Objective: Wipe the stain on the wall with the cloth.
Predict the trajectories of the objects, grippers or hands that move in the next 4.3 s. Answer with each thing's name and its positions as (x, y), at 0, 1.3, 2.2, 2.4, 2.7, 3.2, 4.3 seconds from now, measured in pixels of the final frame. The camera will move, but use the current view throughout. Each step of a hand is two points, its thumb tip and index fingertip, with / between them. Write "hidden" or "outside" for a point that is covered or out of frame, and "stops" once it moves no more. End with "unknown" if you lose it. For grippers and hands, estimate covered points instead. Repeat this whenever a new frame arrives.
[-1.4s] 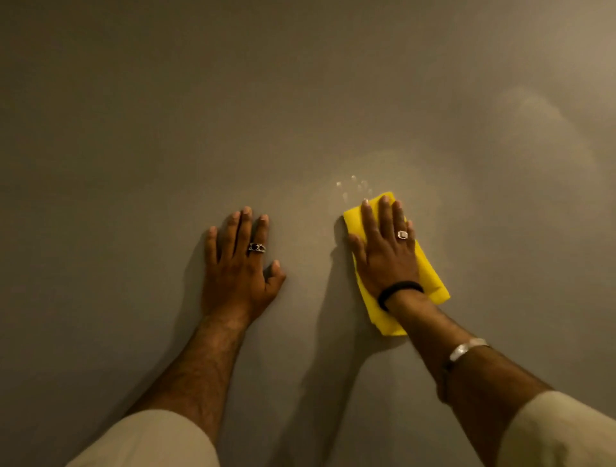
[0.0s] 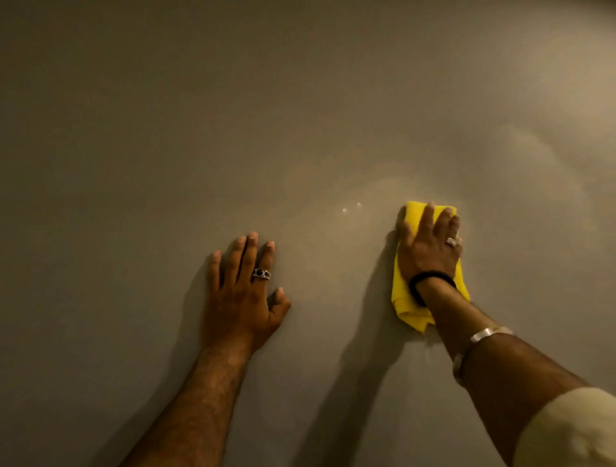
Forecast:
yellow cloth: (430, 267) (386, 291) (376, 313) (409, 339) (391, 250) (403, 272) (394, 346)
left hand: (276, 291)/(266, 244) (273, 291)/(264, 245) (274, 290)/(265, 245) (275, 290)/(266, 245) (272, 290)/(266, 246) (274, 286)/(265, 248) (347, 354)/(343, 334)
right hand: (391, 229)/(414, 206) (348, 289)/(347, 251) (334, 306)/(347, 269) (375, 315)/(384, 278) (353, 220)/(375, 191) (358, 253)/(366, 214) (377, 332)/(358, 295)

